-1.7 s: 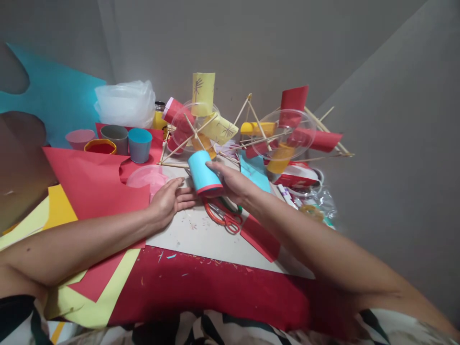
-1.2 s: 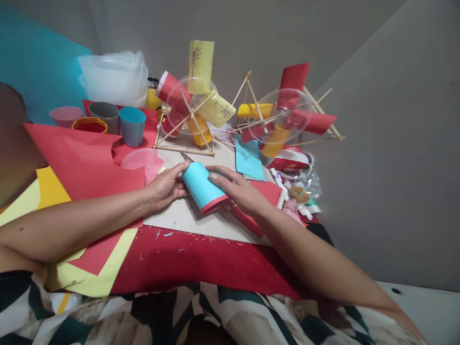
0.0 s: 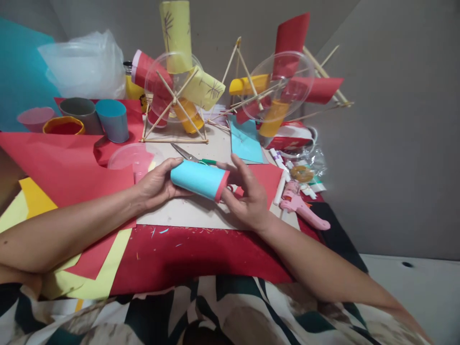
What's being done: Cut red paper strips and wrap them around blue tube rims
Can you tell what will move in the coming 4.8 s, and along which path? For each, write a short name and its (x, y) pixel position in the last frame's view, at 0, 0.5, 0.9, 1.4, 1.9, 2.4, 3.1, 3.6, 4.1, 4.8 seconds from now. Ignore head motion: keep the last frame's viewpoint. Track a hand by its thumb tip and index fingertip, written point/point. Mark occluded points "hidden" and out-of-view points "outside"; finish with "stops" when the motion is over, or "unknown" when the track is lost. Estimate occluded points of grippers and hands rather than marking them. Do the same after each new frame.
blue tube with red rim: (200, 180) (204, 184) (196, 164) (204, 175) (207, 182) (203, 166) (248, 140) (234, 144) stops
left hand: (184, 160)/(195, 162) (188, 160)/(199, 162) (176, 148)/(189, 151) (184, 158)/(194, 158) (188, 165)/(195, 168) (183, 156)/(193, 164) (191, 179)/(198, 175) (192, 181)/(198, 181) (195, 184)/(200, 183) (204, 197)/(210, 190)
right hand: (220, 187)/(225, 154) (222, 179)/(210, 172) (239, 164)/(236, 150) (224, 175)/(226, 190) (218, 172)/(223, 189) (227, 173)/(223, 172) (251, 150)/(248, 146) (241, 141)/(235, 134) (238, 141)/(238, 124) (197, 242)/(190, 237)

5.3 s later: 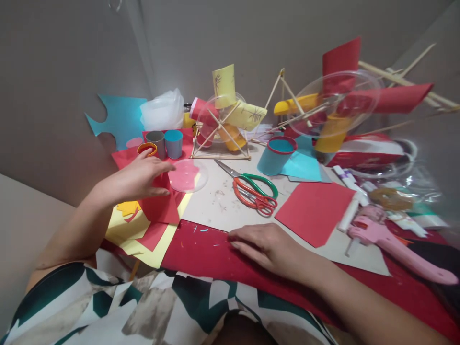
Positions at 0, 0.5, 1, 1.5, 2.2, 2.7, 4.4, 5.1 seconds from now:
large red paper sheet: (155, 201) (206, 194) (228, 189) (234, 202) (225, 176) (228, 202) (199, 186) (198, 199)
small red-handled scissors: (259, 202) hidden hidden hidden hidden hidden (262, 195) (277, 199)
left hand: (172, 194)/(176, 179) (215, 157)/(204, 161) (233, 143)/(226, 142) (218, 147)/(213, 143) (207, 145)/(192, 145) (198, 143)/(197, 127) (176, 173)/(179, 162) (183, 209)/(160, 222)
right hand: (235, 243)/(227, 241) (252, 226)/(245, 192) (267, 208)/(254, 200) (271, 196)/(270, 194) (267, 201)/(262, 200) (270, 199)/(269, 198) (264, 200)/(263, 200) (270, 202)/(272, 209)

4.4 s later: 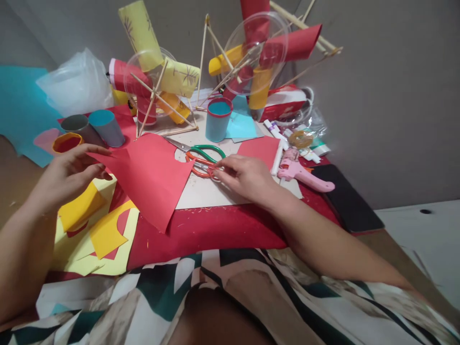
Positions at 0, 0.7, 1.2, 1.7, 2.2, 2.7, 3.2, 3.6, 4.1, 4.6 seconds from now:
large red paper sheet: (151, 175) (151, 191) (150, 156) (175, 166) (173, 157) (177, 158) (183, 155) (178, 160) (176, 162) (174, 164)
small red-handled scissors: (210, 168) (221, 168) (247, 156) (218, 185) (211, 211) (196, 217) (199, 220) (196, 224) (198, 225) (198, 220)
left hand: (112, 171)/(112, 156) (136, 207)/(110, 232) (108, 180)/(101, 165) (144, 163)/(142, 162) (153, 169)/(151, 162) (160, 194)/(149, 199) (167, 193)/(157, 194) (168, 200)/(164, 195) (171, 203)/(166, 198) (176, 206)/(173, 201)
right hand: (212, 172)/(213, 172) (215, 174)/(220, 179) (237, 173)/(236, 179) (212, 199)/(217, 205) (204, 212)/(221, 233) (187, 216)/(204, 241) (189, 222)/(212, 242) (185, 228)/(208, 246) (189, 225)/(212, 246) (188, 221)/(209, 247)

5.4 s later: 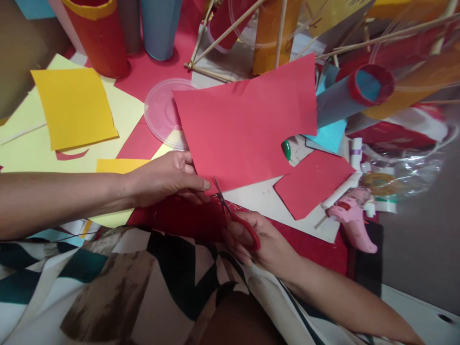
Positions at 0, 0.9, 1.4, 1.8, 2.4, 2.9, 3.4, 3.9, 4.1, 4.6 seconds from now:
large red paper sheet: (244, 127) (240, 129) (235, 136) (235, 137) (236, 149) (232, 146) (231, 148) (231, 148) (229, 144) (227, 137)
small red-handled scissors: (231, 217) (227, 216) (225, 215) (228, 216) (230, 217) (230, 220) (248, 212) (232, 209) (231, 209) (227, 203)
left hand: (214, 187)/(215, 181) (215, 194)/(216, 186) (217, 202)/(217, 202) (210, 178)/(207, 176) (212, 189)/(208, 183) (202, 170)/(205, 163) (202, 174)/(208, 163) (202, 175)/(203, 169) stops
right hand: (225, 220)/(243, 251) (219, 219)/(236, 249) (216, 219)/(232, 248) (219, 218)/(234, 249) (220, 223)/(238, 251) (219, 222)/(240, 244) (250, 214)/(265, 253) (227, 211)/(241, 238) (221, 218)/(236, 241) (220, 210)/(231, 232)

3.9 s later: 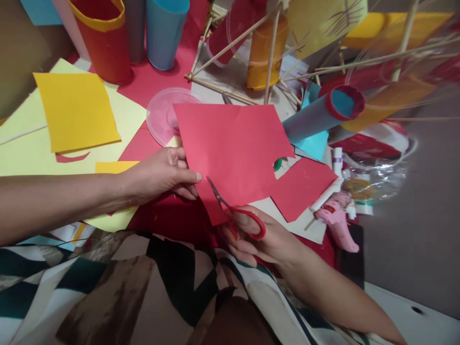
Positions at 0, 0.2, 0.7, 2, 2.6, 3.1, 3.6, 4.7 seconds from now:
large red paper sheet: (231, 153) (230, 150) (229, 143) (233, 151) (234, 149) (236, 147) (237, 146) (234, 149)
small red-handled scissors: (233, 212) (231, 211) (227, 206) (228, 205) (229, 201) (227, 196) hidden (226, 186)
left hand: (203, 179)/(205, 173) (205, 181)/(205, 178) (206, 182)/(206, 175) (206, 173)/(203, 179) (205, 174)/(204, 189) (200, 158)/(194, 166) (200, 161)/(199, 174) (200, 156)/(189, 166)
right hand: (229, 213)/(241, 240) (223, 220)/(237, 243) (221, 213)/(231, 235) (228, 209)/(232, 235) (220, 205)/(232, 226) (220, 203)/(230, 222) unknown

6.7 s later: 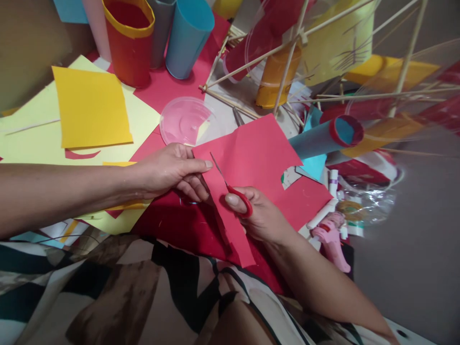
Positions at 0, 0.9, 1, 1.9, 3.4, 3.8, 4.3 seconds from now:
small red-handled scissors: (230, 189) (232, 186) (232, 184) (263, 194) (258, 178) stops
red paper strip: hidden (215, 205) (216, 205) (215, 201) (325, 156) (309, 156) (250, 188)
left hand: (212, 168)/(203, 182) (213, 169)/(206, 176) (213, 169)/(207, 177) (211, 154)/(206, 162) (358, 134)/(312, 125) (368, 118)/(344, 108) (287, 191)/(280, 192)
right hand: (223, 195)/(235, 214) (226, 190)/(235, 214) (226, 189)/(237, 213) (253, 200)/(264, 208) (325, 198)/(287, 192) (313, 183)/(285, 187) (331, 178)/(301, 166)

